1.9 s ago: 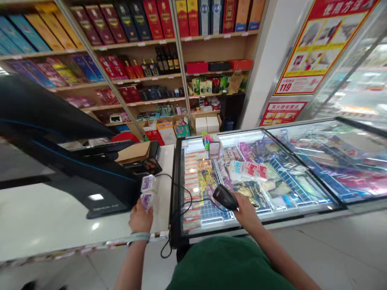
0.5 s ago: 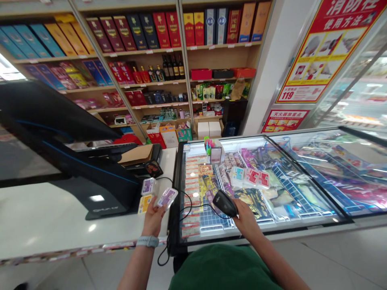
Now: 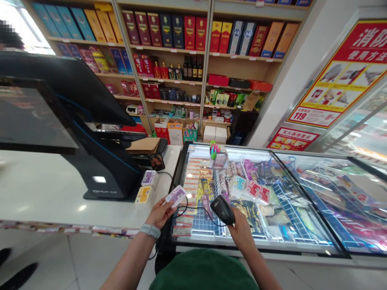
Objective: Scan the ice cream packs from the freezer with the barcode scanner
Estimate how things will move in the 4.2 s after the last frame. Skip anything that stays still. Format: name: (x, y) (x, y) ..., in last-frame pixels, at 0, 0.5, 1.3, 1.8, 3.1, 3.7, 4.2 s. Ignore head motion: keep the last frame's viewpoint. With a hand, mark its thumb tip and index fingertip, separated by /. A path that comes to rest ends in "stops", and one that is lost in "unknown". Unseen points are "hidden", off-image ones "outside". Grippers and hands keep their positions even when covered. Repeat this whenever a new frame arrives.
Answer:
small clear pack with purple label: (176, 196) (184, 193) (191, 192) (192, 188) (198, 180) (202, 179) (202, 180)
left hand: (174, 202)/(171, 197) (180, 200)/(177, 191) (187, 198)/(183, 192) (189, 195)/(185, 194) (191, 185)/(190, 181) (194, 185)/(194, 181) (195, 187)/(195, 181)

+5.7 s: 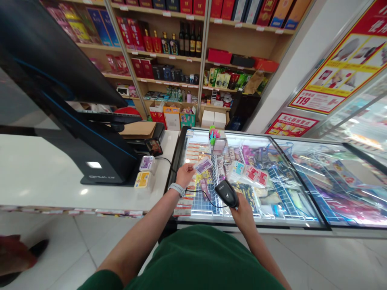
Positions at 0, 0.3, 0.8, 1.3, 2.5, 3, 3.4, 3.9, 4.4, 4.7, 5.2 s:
black barcode scanner: (227, 193) (227, 193) (227, 192) (228, 192) (236, 194) (242, 194) (242, 193) (240, 193) (238, 195) (236, 196) (232, 195)
small clear pack with purple label: (203, 165) (203, 165) (202, 165) (203, 164) (228, 165) (238, 166) stops
left hand: (196, 171)/(196, 167) (196, 171)/(197, 167) (196, 171)/(196, 167) (197, 170)/(197, 166) (225, 171)/(221, 169) (234, 172)/(230, 171) (235, 173)/(230, 173) (233, 174)/(230, 173) (227, 175)/(225, 174) (220, 175)/(220, 176) (205, 177)/(205, 177)
right hand: (234, 205)/(231, 194) (233, 204)/(231, 194) (233, 204)/(231, 194) (234, 203)/(232, 193) (240, 205)/(240, 195) (246, 207)/(246, 197) (245, 205)/(246, 194) (244, 206)/(244, 196) (243, 208)/(242, 197) (241, 208)/(241, 197) (237, 207)/(236, 196)

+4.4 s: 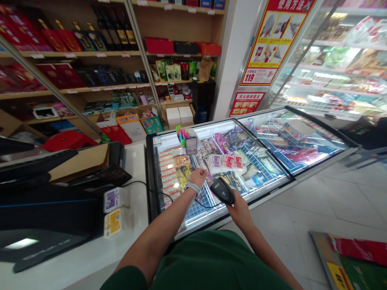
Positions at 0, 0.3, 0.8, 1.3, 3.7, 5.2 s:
black barcode scanner: (222, 191) (221, 193) (217, 193) (210, 193) stops
small clear pack with purple label: (112, 199) (112, 199) (112, 199) (112, 199) hidden (151, 182)
left hand: (207, 173)/(206, 173) (201, 176)/(201, 177) (186, 185)/(186, 184) (168, 194)/(169, 190) unknown
right hand: (230, 202)/(227, 191) (228, 203)/(225, 192) (225, 203)/(221, 192) (219, 202)/(214, 192) stops

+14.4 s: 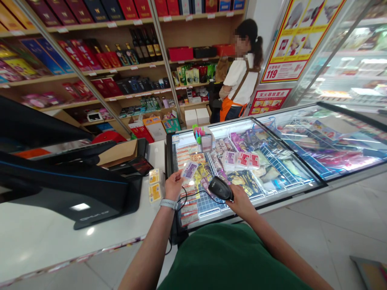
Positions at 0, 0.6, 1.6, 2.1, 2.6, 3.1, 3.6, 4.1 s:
black barcode scanner: (220, 189) (221, 190) (220, 189) (220, 190) (220, 192) (221, 191) (224, 190) (228, 189)
small clear pack with purple label: (190, 170) (191, 171) (191, 170) (191, 170) (190, 172) (191, 171) (199, 171) (213, 164)
left hand: (185, 177)/(184, 172) (186, 178)/(184, 173) (186, 178)/(184, 173) (186, 178)/(184, 173) (185, 180)/(183, 175) (189, 180)/(185, 176) (198, 178)/(195, 175) (213, 172)/(210, 170)

